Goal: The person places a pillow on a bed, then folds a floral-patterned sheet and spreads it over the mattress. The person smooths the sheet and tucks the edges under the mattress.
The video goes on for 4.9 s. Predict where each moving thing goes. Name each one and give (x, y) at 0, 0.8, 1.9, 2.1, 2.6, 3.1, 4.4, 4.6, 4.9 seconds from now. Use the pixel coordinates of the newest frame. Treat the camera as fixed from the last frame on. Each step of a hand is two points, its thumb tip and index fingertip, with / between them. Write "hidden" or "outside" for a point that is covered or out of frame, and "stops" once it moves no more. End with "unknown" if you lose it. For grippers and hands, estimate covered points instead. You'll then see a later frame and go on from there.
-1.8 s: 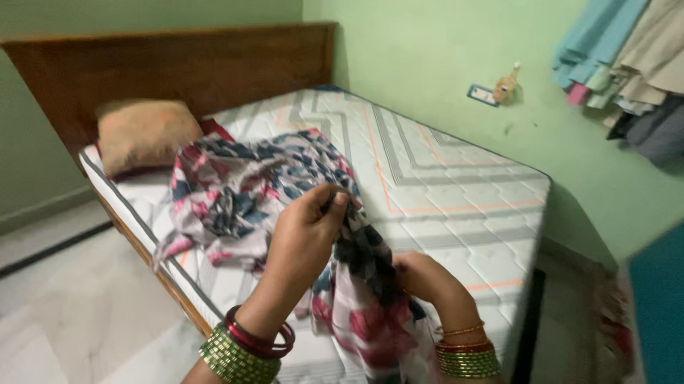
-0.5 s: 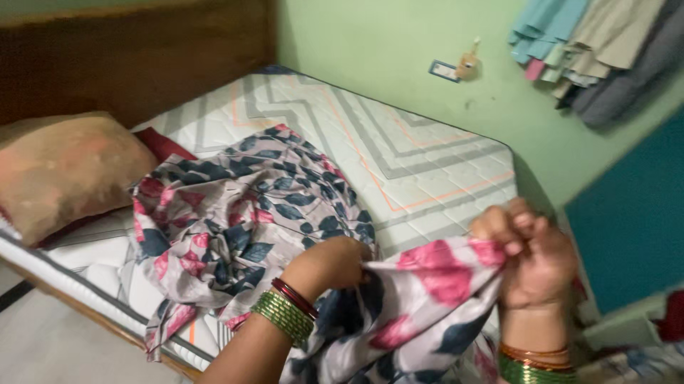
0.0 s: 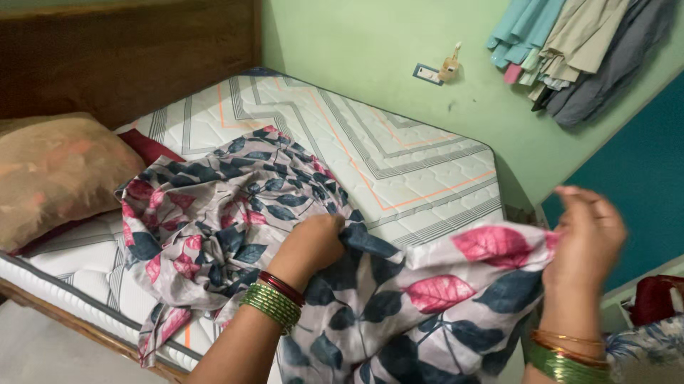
floral-patterned bed sheet: (326, 283) (300, 240) (314, 243) (298, 245) (311, 250) (318, 246) (330, 248) (319, 249) (356, 284)
left hand: (337, 241)/(339, 234) (406, 249)/(398, 227) (458, 243)/(456, 206) (452, 251)/(442, 219) (394, 283)/(386, 278) (499, 239)/(484, 225) (507, 231)/(477, 225) (456, 241)/(433, 231) (377, 238)/(368, 234)
right hand: (565, 194)/(558, 194) (483, 236)/(473, 216) (458, 247)/(440, 231) (468, 241)/(466, 235) (639, 216)/(645, 233) (479, 255)/(474, 234) (499, 242)/(490, 235) (568, 220)/(564, 219) outside

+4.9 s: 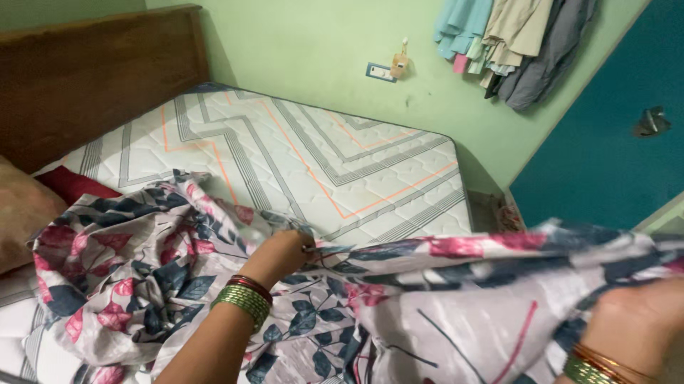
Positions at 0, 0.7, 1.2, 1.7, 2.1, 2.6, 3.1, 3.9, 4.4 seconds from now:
floral-patterned bed sheet: (299, 304) (245, 299) (305, 291) (305, 294) (225, 287) (303, 303) (325, 302) (303, 316) (303, 327)
left hand: (320, 253)/(312, 249) (420, 226)/(404, 219) (323, 208)/(331, 202) (360, 237)/(353, 218) (431, 219)/(411, 201) (396, 235)/(372, 232) (365, 219)/(327, 221) (383, 233)/(385, 222) (376, 258)/(366, 218)
right hand: outside/(661, 237) (420, 234)/(413, 227) (559, 188)/(554, 184) (558, 210)/(568, 197) (429, 240)/(405, 224) (513, 228)/(506, 231) (625, 216)/(620, 206) (418, 246)/(413, 236) (373, 236)/(367, 223)

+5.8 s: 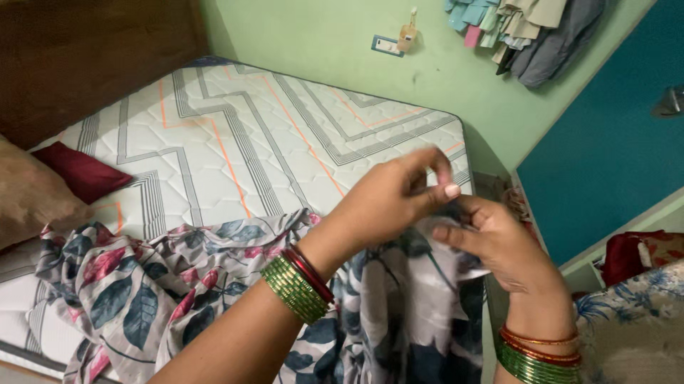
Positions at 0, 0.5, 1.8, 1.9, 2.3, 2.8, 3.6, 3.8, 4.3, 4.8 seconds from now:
floral-patterned bed sheet: (337, 299) (331, 309) (326, 303) (322, 299) (325, 307) (341, 293) (332, 311) (329, 298) (312, 306) (325, 319)
left hand: (453, 197)/(437, 190) (381, 273)/(372, 265) (395, 262)/(382, 257) (388, 257)/(373, 252) (438, 201)/(433, 193) (409, 255)/(398, 235) (437, 238)/(425, 217) (401, 268)/(405, 225) (367, 247)/(352, 234) (434, 230)/(416, 217)
right hand: (445, 230)/(439, 203) (644, 186)/(638, 188) (546, 173)/(551, 170) (551, 178)/(554, 177) (418, 219)/(417, 172) (569, 185)/(570, 182) (419, 242)/(419, 213) (490, 213)/(491, 203) (568, 214)/(557, 211) (421, 241)/(414, 229)

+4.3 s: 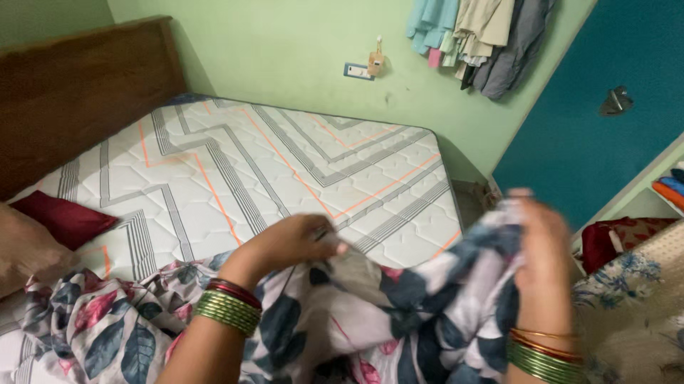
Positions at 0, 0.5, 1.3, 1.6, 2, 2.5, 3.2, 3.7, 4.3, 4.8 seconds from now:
floral-patterned bed sheet: (299, 320) (310, 327) (314, 311) (299, 327) (295, 309) (297, 302) (208, 313) (213, 315) (206, 324) (197, 327)
left hand: (343, 253)/(329, 244) (399, 226)/(383, 217) (332, 210)/(328, 213) (396, 209)/(385, 205) (313, 204)/(328, 192) (252, 185)/(261, 181) (344, 250)/(354, 245) (359, 245)/(361, 226) (335, 223)/(334, 225) (353, 263)/(361, 245)
right hand: (521, 196)/(513, 196) (391, 239)/(385, 229) (540, 189)/(543, 180) (415, 227)/(412, 180) (442, 213)/(434, 210) (505, 212)/(496, 208) (417, 259)/(402, 236) (373, 255)/(362, 240) (391, 242)/(386, 234) (360, 244)/(365, 241)

